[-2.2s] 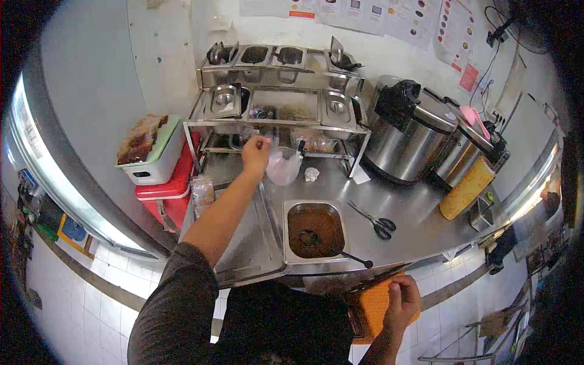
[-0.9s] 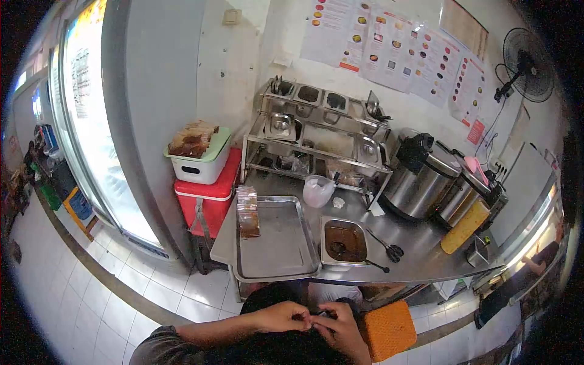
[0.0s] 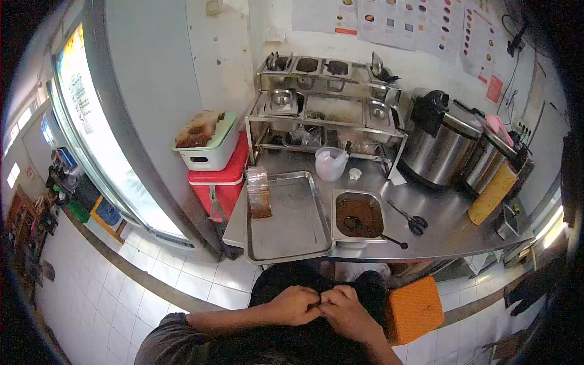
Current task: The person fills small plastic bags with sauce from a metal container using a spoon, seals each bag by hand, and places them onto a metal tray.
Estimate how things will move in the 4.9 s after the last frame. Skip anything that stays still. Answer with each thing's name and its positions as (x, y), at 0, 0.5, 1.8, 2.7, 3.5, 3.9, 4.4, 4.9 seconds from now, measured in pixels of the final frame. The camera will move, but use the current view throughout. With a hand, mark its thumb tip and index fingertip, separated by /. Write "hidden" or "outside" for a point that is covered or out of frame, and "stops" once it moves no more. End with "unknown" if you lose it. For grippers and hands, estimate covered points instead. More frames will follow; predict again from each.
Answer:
black long-handled spoon: (374, 233) (374, 233) (374, 233) (366, 232) (404, 197) (397, 194) (391, 190) (383, 195)
small clear plastic bag: (319, 302) (314, 289) (322, 250) (315, 225) (358, 197) (364, 200) (360, 198) (356, 198)
left hand: (319, 311)/(315, 305) (306, 290)/(301, 289) (336, 259)/(338, 235) (325, 237)/(324, 216) (371, 209)/(363, 191) (382, 203)/(376, 191) (378, 200)/(371, 191) (375, 200)/(364, 194)
right hand: (325, 316)/(322, 309) (317, 305)/(317, 297) (369, 265)/(381, 256) (398, 232)/(392, 230) (440, 218)/(432, 211) (432, 210)/(426, 206) (419, 213)/(416, 207) (407, 219)/(403, 215)

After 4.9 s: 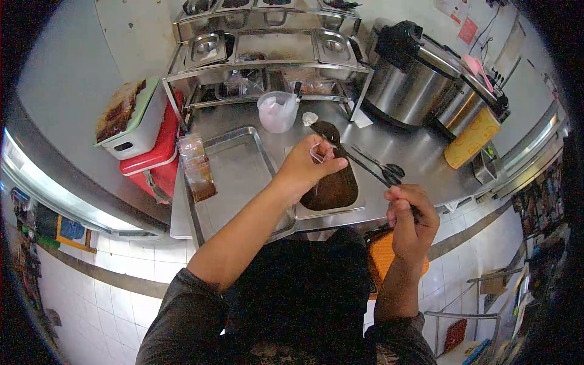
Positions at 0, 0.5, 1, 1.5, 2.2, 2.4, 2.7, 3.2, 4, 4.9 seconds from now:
black long-handled spoon: (361, 165) (369, 159) (351, 199) stops
small clear plastic bag: (318, 162) (318, 166) (322, 178) (325, 230) (308, 230) (309, 230) (305, 233) (275, 227) hidden (206, 197)
left hand: (346, 164)/(330, 156) (344, 168)/(329, 158) (320, 201)/(333, 150) (327, 239)/(327, 228) (296, 227)/(295, 225) (304, 230)/(301, 227) (304, 234)/(303, 230) (260, 217)/(261, 216) (286, 113)/(280, 106) (283, 207)/(281, 199)
right hand: (399, 199)/(393, 192) (413, 187)/(404, 179) (382, 204)/(400, 183) (339, 232)/(344, 234) (326, 232)/(327, 229) (323, 231)/(325, 229) (313, 235)/(315, 231) (294, 233)/(294, 219) (331, 250)/(329, 245) (312, 252)/(320, 223)

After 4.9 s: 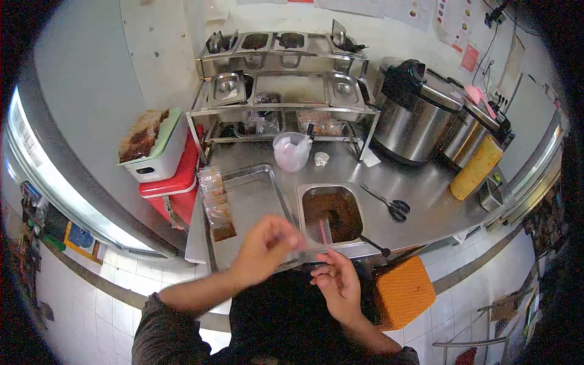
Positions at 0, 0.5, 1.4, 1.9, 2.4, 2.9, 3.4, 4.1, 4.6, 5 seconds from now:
black long-handled spoon: (356, 234) (356, 234) (356, 234) (356, 234) (356, 234) (356, 234) (352, 231) (365, 214) (386, 194) (379, 190)
small clear plastic bag: (316, 234) (300, 303) (288, 307) (295, 296) (289, 282) (283, 270) (282, 264) (308, 203) (332, 195) (338, 194)
left hand: (293, 238)/(291, 231) (295, 304)/(297, 296) (281, 297)/(277, 301) (283, 296)/(285, 287) (304, 295)/(306, 280) (304, 283)/(300, 264) (300, 278)/(297, 255) (323, 219)/(313, 198) (340, 205)/(329, 182) (363, 204)/(349, 191)
right hand: (317, 279)/(326, 254) (309, 299)/(310, 295) (306, 322)/(297, 315) (309, 314)/(302, 304) (319, 286)/(323, 275) (370, 258)/(368, 253) (371, 232)/(367, 232) (406, 229)/(398, 227) (431, 217)/(423, 212) (429, 212)/(420, 207)

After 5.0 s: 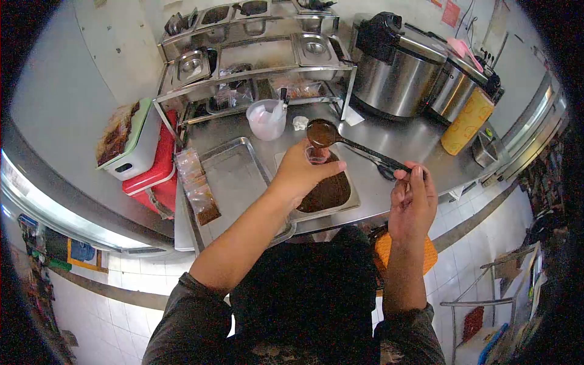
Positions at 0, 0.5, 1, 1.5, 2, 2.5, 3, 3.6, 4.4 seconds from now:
black long-handled spoon: (361, 148) (356, 142) (349, 159) (356, 152) (343, 193) stops
small clear plastic bag: (316, 157) (314, 155) (311, 153) (310, 155) (304, 180) (309, 238) (291, 247) (241, 235) hidden
left hand: (345, 165)/(329, 152) (340, 160)/(325, 149) (333, 158)/(320, 149) (328, 157)/(321, 148) (307, 191)/(306, 140) (302, 243)/(303, 233) (281, 250)/(284, 245) (221, 229)/(224, 229) (272, 119)/(265, 114)
right hand: (420, 168)/(409, 163) (413, 174)/(407, 165) (398, 189)/(392, 181) (409, 174)/(400, 169) (371, 196)/(386, 171) (322, 233)/(325, 230) (295, 247)/(298, 242) (252, 241)/(251, 216) (310, 275)/(307, 258)

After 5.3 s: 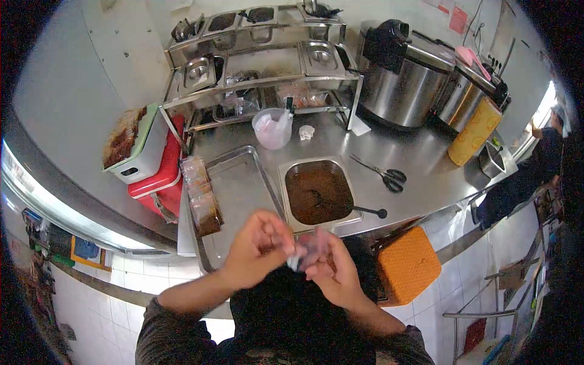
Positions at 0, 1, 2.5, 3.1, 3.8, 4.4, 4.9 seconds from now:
black long-handled spoon: (348, 206) (348, 206) (348, 206) (336, 208) (366, 182) (371, 164) (363, 167)
small clear plastic bag: (306, 253) (299, 285) (270, 267) (261, 248) (292, 179) (321, 174) (318, 173)
left hand: (290, 249)/(280, 227) (295, 299)/(292, 299) (292, 277)/(291, 259) (281, 261)/(274, 235) (309, 193)/(297, 171) (347, 188)/(333, 167) (342, 185)/(332, 167)
right hand: (309, 268)/(313, 240) (298, 298)/(297, 280) (341, 250)/(351, 237) (365, 203)/(362, 207) (415, 195)/(406, 196) (432, 182)/(422, 182) (421, 194)/(412, 189)

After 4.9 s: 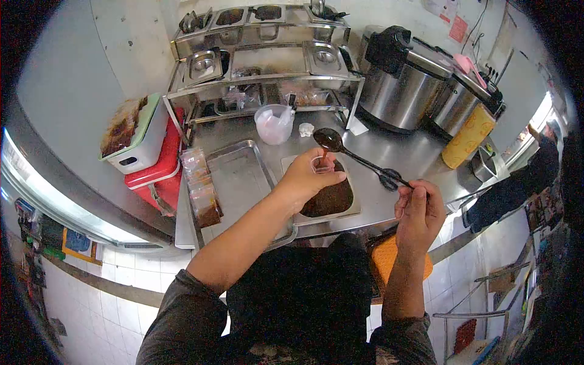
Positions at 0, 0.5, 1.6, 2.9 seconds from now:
black long-handled spoon: (365, 162) (355, 167) (341, 211) (341, 211)
small clear plastic bag: (322, 166) (317, 162) (305, 236) (288, 283)
left hand: (345, 178)/(335, 161) (339, 172)/(328, 160) (293, 251)/(314, 210) (274, 281)/(272, 279)
right hand: (420, 187)/(412, 182) (408, 199)/(402, 194) (349, 236)/(362, 213) (290, 287)/(293, 274)

